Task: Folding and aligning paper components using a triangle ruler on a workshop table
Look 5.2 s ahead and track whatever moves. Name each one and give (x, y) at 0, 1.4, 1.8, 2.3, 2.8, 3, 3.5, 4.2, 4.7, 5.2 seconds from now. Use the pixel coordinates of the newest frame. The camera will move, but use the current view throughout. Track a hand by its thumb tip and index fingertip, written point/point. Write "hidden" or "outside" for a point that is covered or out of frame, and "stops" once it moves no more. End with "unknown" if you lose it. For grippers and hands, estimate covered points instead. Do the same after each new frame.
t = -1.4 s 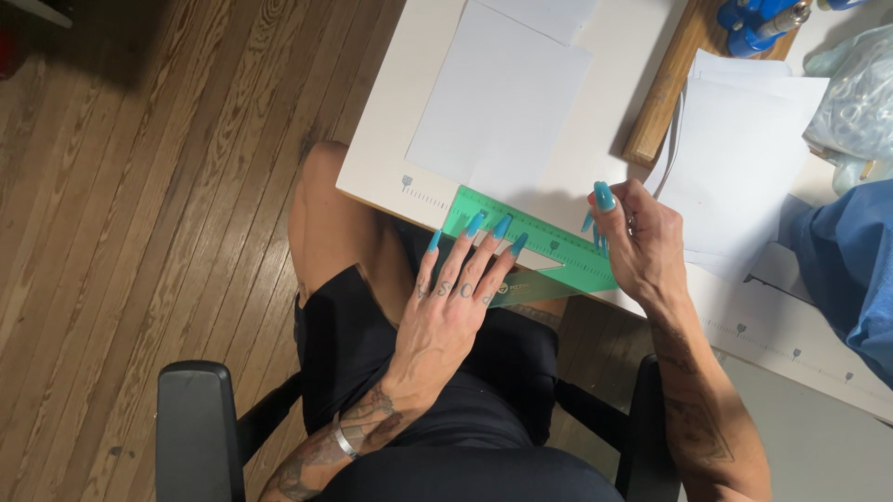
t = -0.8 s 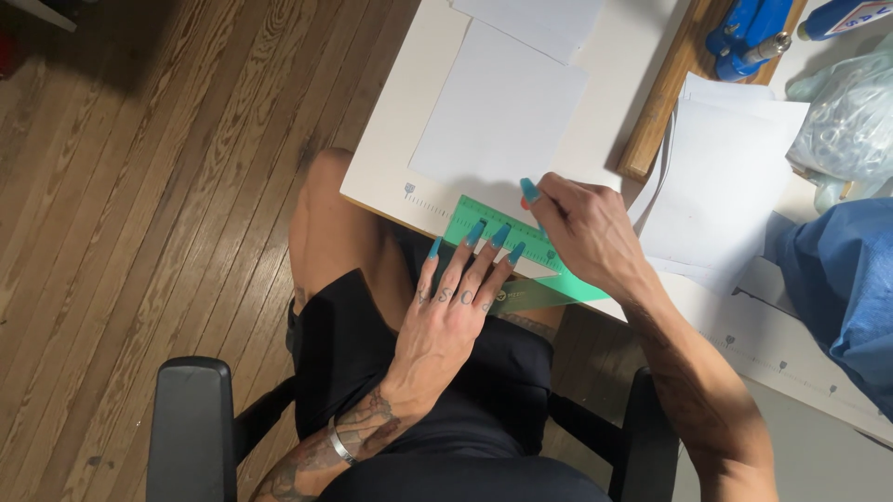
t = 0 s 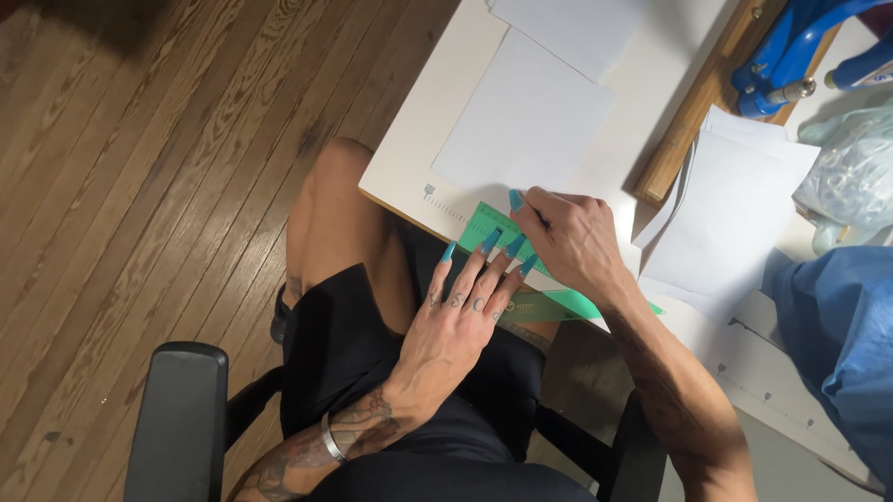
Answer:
small red-orange marking tool: hidden hidden hidden (508, 212) (507, 212) (506, 212) (513, 210) (521, 208) stops
right hand: (524, 202)/(551, 230) (517, 205)/(546, 227) (518, 205)/(541, 230) (519, 200)/(547, 227) (515, 204)/(543, 228) (517, 202)/(547, 227) (512, 203)/(540, 228) (538, 201)/(560, 228) stops

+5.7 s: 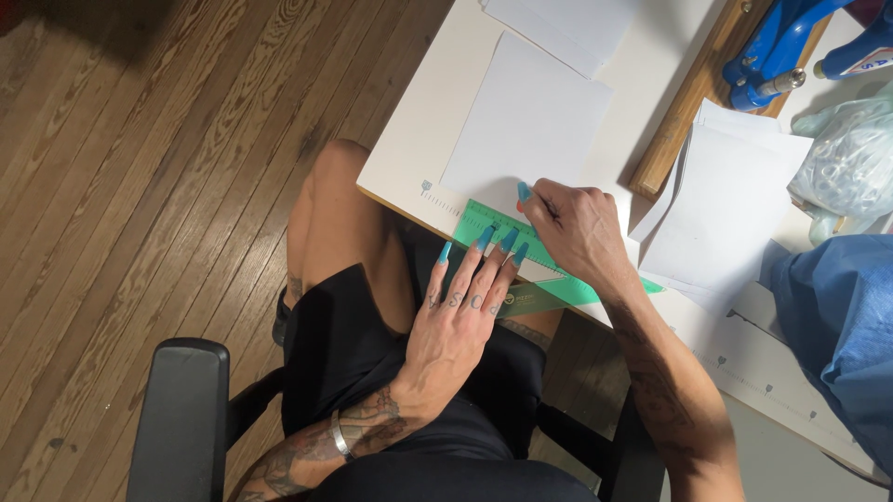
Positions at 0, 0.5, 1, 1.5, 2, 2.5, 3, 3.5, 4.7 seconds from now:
small red-orange marking tool: (520, 206) (519, 206) (520, 205) (522, 205) (518, 197) (478, 203) stops
right hand: (537, 198)/(554, 223) (536, 201)/(554, 224) (539, 199)/(557, 221) (539, 201)/(556, 223) (526, 188)/(531, 218) (484, 190)/(515, 214) (480, 193)/(514, 214) (481, 192)/(517, 213) (487, 189)/(511, 217)

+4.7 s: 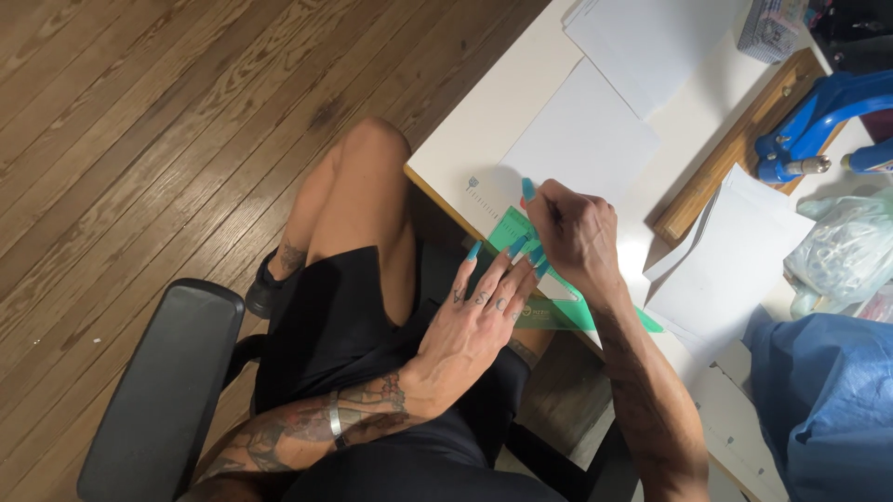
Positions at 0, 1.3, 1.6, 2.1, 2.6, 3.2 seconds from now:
small red-orange marking tool: (525, 204) (546, 209) (531, 209) hidden hidden hidden

